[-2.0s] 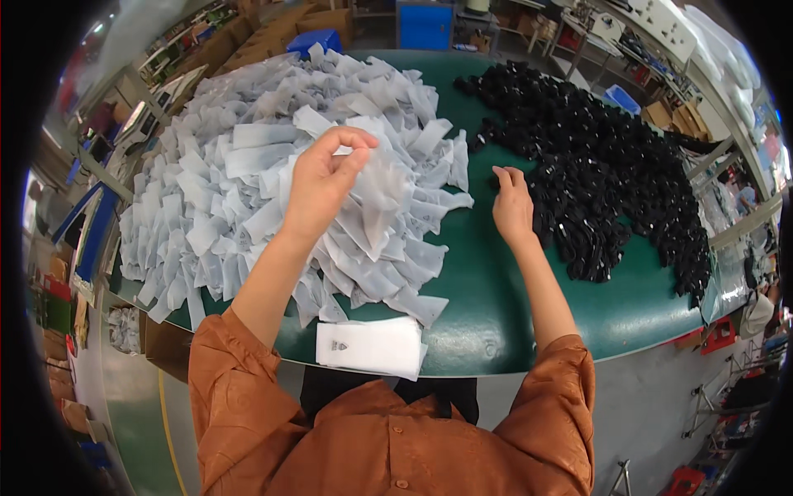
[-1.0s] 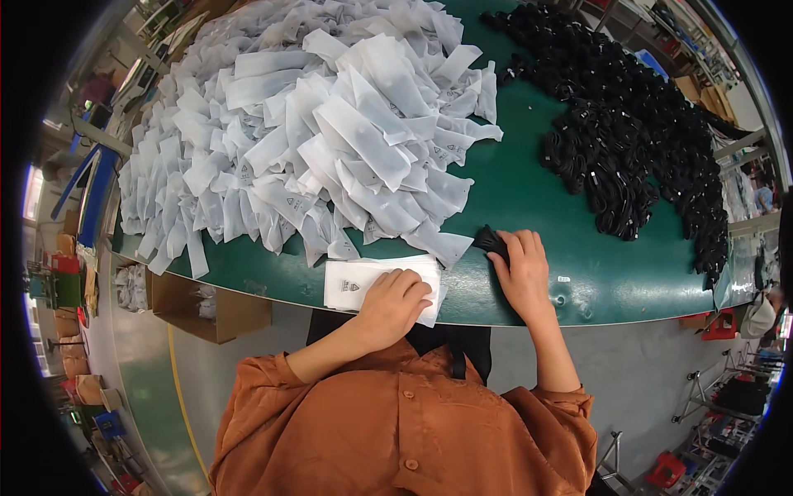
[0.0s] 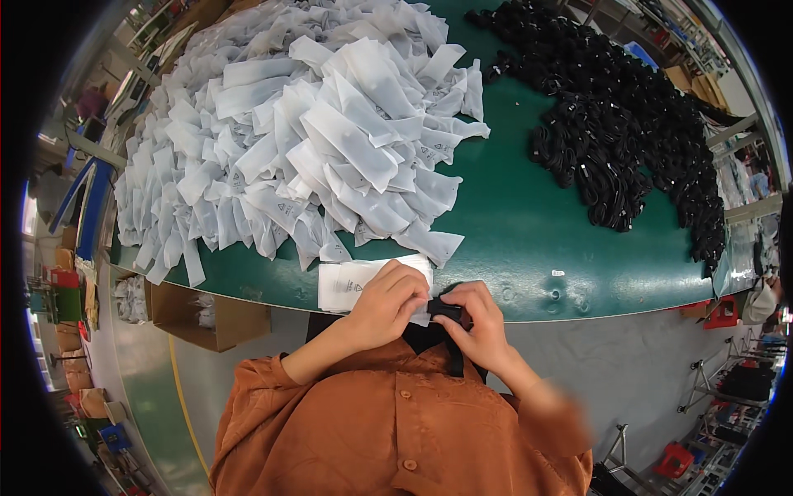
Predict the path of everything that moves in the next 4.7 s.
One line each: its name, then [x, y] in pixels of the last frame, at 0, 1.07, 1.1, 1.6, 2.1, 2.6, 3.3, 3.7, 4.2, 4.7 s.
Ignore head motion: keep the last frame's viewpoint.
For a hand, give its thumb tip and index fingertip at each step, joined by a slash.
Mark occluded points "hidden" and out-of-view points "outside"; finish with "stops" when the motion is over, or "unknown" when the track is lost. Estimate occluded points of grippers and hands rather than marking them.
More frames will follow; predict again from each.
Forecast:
translucent plastic bag: [375, 289] [418, 141] [425, 137] [482, 160] stops
coiled black cable: hidden [545, 146] [546, 147] [487, 267] [448, 308] [441, 319] hidden hidden hidden hidden
translucent plastic bag: hidden [387, 290] [387, 290] [371, 287] [373, 294] [376, 290] [385, 146] [467, 205] stops
coiled black cable: hidden hidden hidden hidden hidden hidden [562, 164] [545, 184] [455, 297] [451, 308]
left hand: [419, 300]/[418, 298] [395, 255]/[396, 233] [410, 284]/[414, 265] [418, 306]/[419, 300] [415, 299]/[413, 294] [420, 305]/[419, 300] [364, 179]/[361, 159] [418, 301]/[416, 293] [413, 290]/[410, 288] [421, 298]/[421, 295]
right hand: [438, 318]/[446, 298] [527, 157]/[542, 144] [526, 159]/[541, 148] [492, 284]/[504, 268] [463, 315]/[464, 300] [446, 329]/[445, 312] [551, 166]/[566, 154] [542, 194]/[555, 185] [464, 308]/[467, 290] [447, 318]/[448, 300]

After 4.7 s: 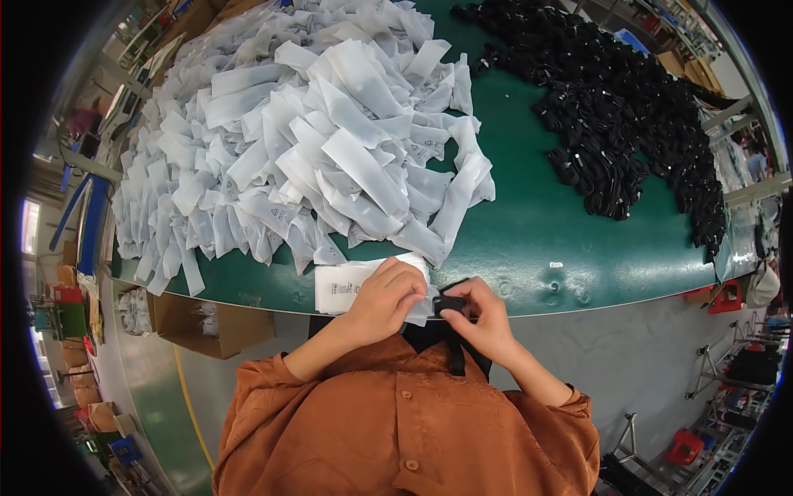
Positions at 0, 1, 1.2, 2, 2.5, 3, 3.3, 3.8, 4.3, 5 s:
translucent plastic bag: [372, 290] [369, 175] stops
coiled black cable: hidden [544, 188] [475, 265] [441, 310] [440, 310] [439, 280] hidden hidden hidden hidden
translucent plastic bag: hidden [369, 291] [368, 291] [371, 297] [372, 294] [417, 276] [371, 139] [445, 151] stops
coiled black cable: hidden [568, 182] [568, 182] [568, 182] [568, 182] [568, 182] [570, 180] [488, 262] [444, 314] [445, 212]
translucent plastic bag: hidden hidden hidden hidden hidden [374, 294] [374, 294] [368, 289] [371, 293] [438, 227]
left hand: [417, 297]/[417, 293] [413, 304]/[412, 292] [410, 297]/[407, 293] [411, 300]/[410, 296] [419, 303]/[415, 298] [425, 269]/[423, 265] [322, 106]/[315, 80] [415, 305]/[414, 297] [415, 304]/[413, 298] [422, 213]/[420, 215]
right hand: [445, 315]/[445, 297] [541, 197]/[549, 184] [485, 280]/[485, 255] [456, 314]/[446, 301] [447, 325]/[435, 301] [441, 301]/[462, 275] [565, 179]/[579, 168] [490, 272]/[498, 252] [451, 326]/[448, 303] [504, 244]/[508, 221]

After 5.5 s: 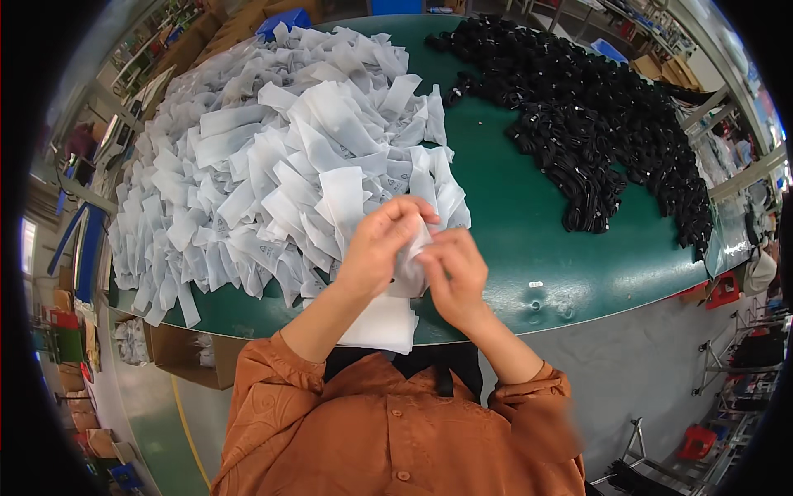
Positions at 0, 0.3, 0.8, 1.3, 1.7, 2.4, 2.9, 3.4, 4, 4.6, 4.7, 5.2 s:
heap of bagged cables: [278, 171] [278, 171] [283, 146] [284, 125] [285, 125] [269, 172] stops
bunch of black cables: hidden hidden [549, 143] [549, 143] [528, 114] [511, 193] [501, 186] stops
coiled black cable: hidden hidden hidden hidden hidden hidden [469, 259] [430, 327] [423, 335] [461, 294] [464, 293] [424, 328]
translucent plastic bag: [372, 324] [372, 324] [372, 324] [372, 324] [372, 324] [372, 324] [357, 316] [357, 317] [358, 314] stops
left hand: [414, 218]/[423, 222] [390, 254]/[393, 198] [399, 222]/[393, 173] [404, 220]/[393, 176] [400, 217]/[390, 176] [387, 256]/[381, 220] [404, 331]/[403, 323] [394, 318]/[392, 316] [389, 318]/[389, 315] [394, 322]/[392, 318] [390, 319]/[388, 316] [388, 316]/[386, 313]
right hand: [424, 254]/[423, 250] [436, 226]/[464, 192] [398, 153]/[419, 128] [457, 90]/[462, 77] [488, 103]/[494, 101] [473, 216]/[473, 191] [477, 269]/[480, 251] [446, 337]/[441, 316] [433, 344]/[429, 326] [462, 299]/[472, 266] [473, 302]/[481, 276] [429, 330]/[421, 329]

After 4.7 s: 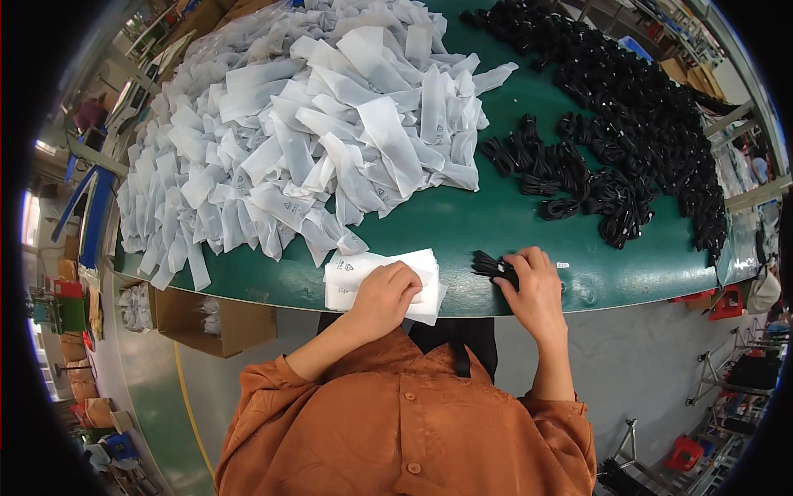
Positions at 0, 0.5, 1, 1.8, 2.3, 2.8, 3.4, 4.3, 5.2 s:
coiled black cable: [493, 268] [449, 301] [449, 307] [454, 281] hidden hidden hidden hidden hidden
translucent plastic bag: [380, 279] [385, 279] [392, 274] [425, 283] [444, 236] [368, 114] stops
coiled black cable: [560, 208] [560, 208] [560, 208] [560, 208] [560, 208] [561, 223] [455, 294] [456, 293] hidden
translucent plastic bag: hidden hidden hidden hidden [394, 285] [394, 285] [384, 286] [403, 290] [340, 197]
left hand: [416, 289]/[413, 286] [414, 286]/[414, 283] [422, 295]/[421, 291] [442, 272]/[432, 272] [431, 208]/[432, 210] [423, 296]/[425, 279] [418, 290]/[418, 287] [438, 294]/[435, 290] [424, 303]/[425, 287]
right hand: [501, 278]/[511, 251] [455, 304]/[446, 302] [455, 305]/[443, 298] [451, 298]/[475, 278] [452, 276]/[460, 248] [552, 215]/[567, 212] [462, 305]/[462, 282] [453, 309]/[454, 295] [531, 202]/[539, 209]

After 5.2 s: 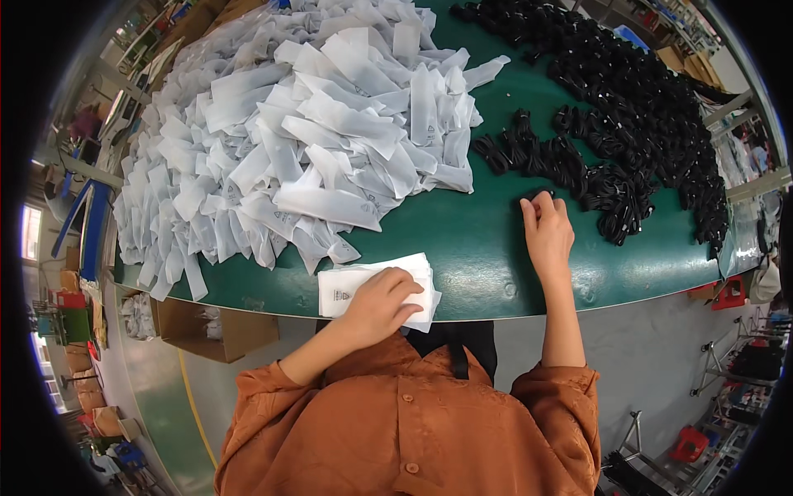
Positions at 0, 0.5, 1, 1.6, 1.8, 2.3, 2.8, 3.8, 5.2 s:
translucent plastic bag: [328, 205] [360, 232] stops
coiled black cable: [538, 198] [509, 208] [447, 299] [434, 297] [389, 204] hidden hidden hidden hidden
translucent plastic bag: [374, 291] [375, 293] [372, 294] [402, 298] [382, 205] [307, 145] stops
coiled black cable: [491, 154] [491, 154] [491, 154] [491, 154] [491, 154] [487, 196] [451, 303] [443, 320] hidden
translucent plastic bag: hidden hidden hidden hidden [374, 297] [372, 292] [374, 293] [395, 301] [344, 160]
coiled black cable: hidden hidden hidden hidden hidden [512, 151] [512, 151] [512, 151] [486, 237]
left hand: [419, 307]/[419, 292] [412, 294]/[409, 291] [410, 290]/[407, 287] [425, 294]/[420, 290] [350, 166]/[357, 155] [419, 309]/[419, 298] [413, 296]/[411, 293] [414, 292]/[410, 290] [422, 304]/[421, 300]
right hand: [526, 201]/[535, 208] [505, 222]/[516, 207] [473, 302]/[465, 288] [449, 316]/[448, 297] [485, 212]/[492, 189] [488, 211]/[497, 186] [464, 314]/[460, 294] [450, 329]/[451, 318] [503, 238]/[492, 217]

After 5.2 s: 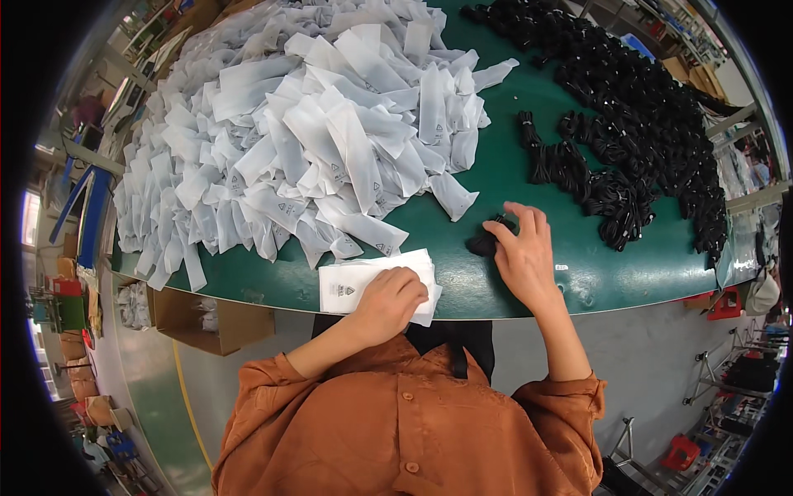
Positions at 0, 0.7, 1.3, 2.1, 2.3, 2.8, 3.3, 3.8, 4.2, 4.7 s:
coiled black cable: [491, 237] [459, 286] [453, 310] [468, 280] [464, 291] [442, 226] hidden hidden hidden hidden
translucent plastic bag: [374, 286] [377, 287] [384, 289] [411, 299] [413, 297] [433, 232] [400, 180] [439, 237] stops
coiled black cable: [538, 165] [538, 165] [538, 165] [538, 165] [538, 165] [538, 165] [531, 183] [456, 291] [447, 304] [446, 310]
left hand: [423, 302]/[422, 297] [417, 289]/[414, 286] [425, 306]/[423, 304] [443, 282]/[435, 277] [443, 278]/[436, 275] [409, 194]/[414, 197] [421, 301]/[421, 286] [416, 289]/[413, 286] [413, 289]/[413, 284] [414, 301]/[419, 298]
right hand: [506, 238]/[496, 217] [461, 295]/[464, 271] [453, 307]/[441, 300] [457, 291]/[487, 275] [451, 307]/[477, 291] [481, 243]/[474, 230] [528, 191]/[544, 181] [468, 308]/[470, 289] [462, 319]/[457, 298] [463, 315]/[454, 301]

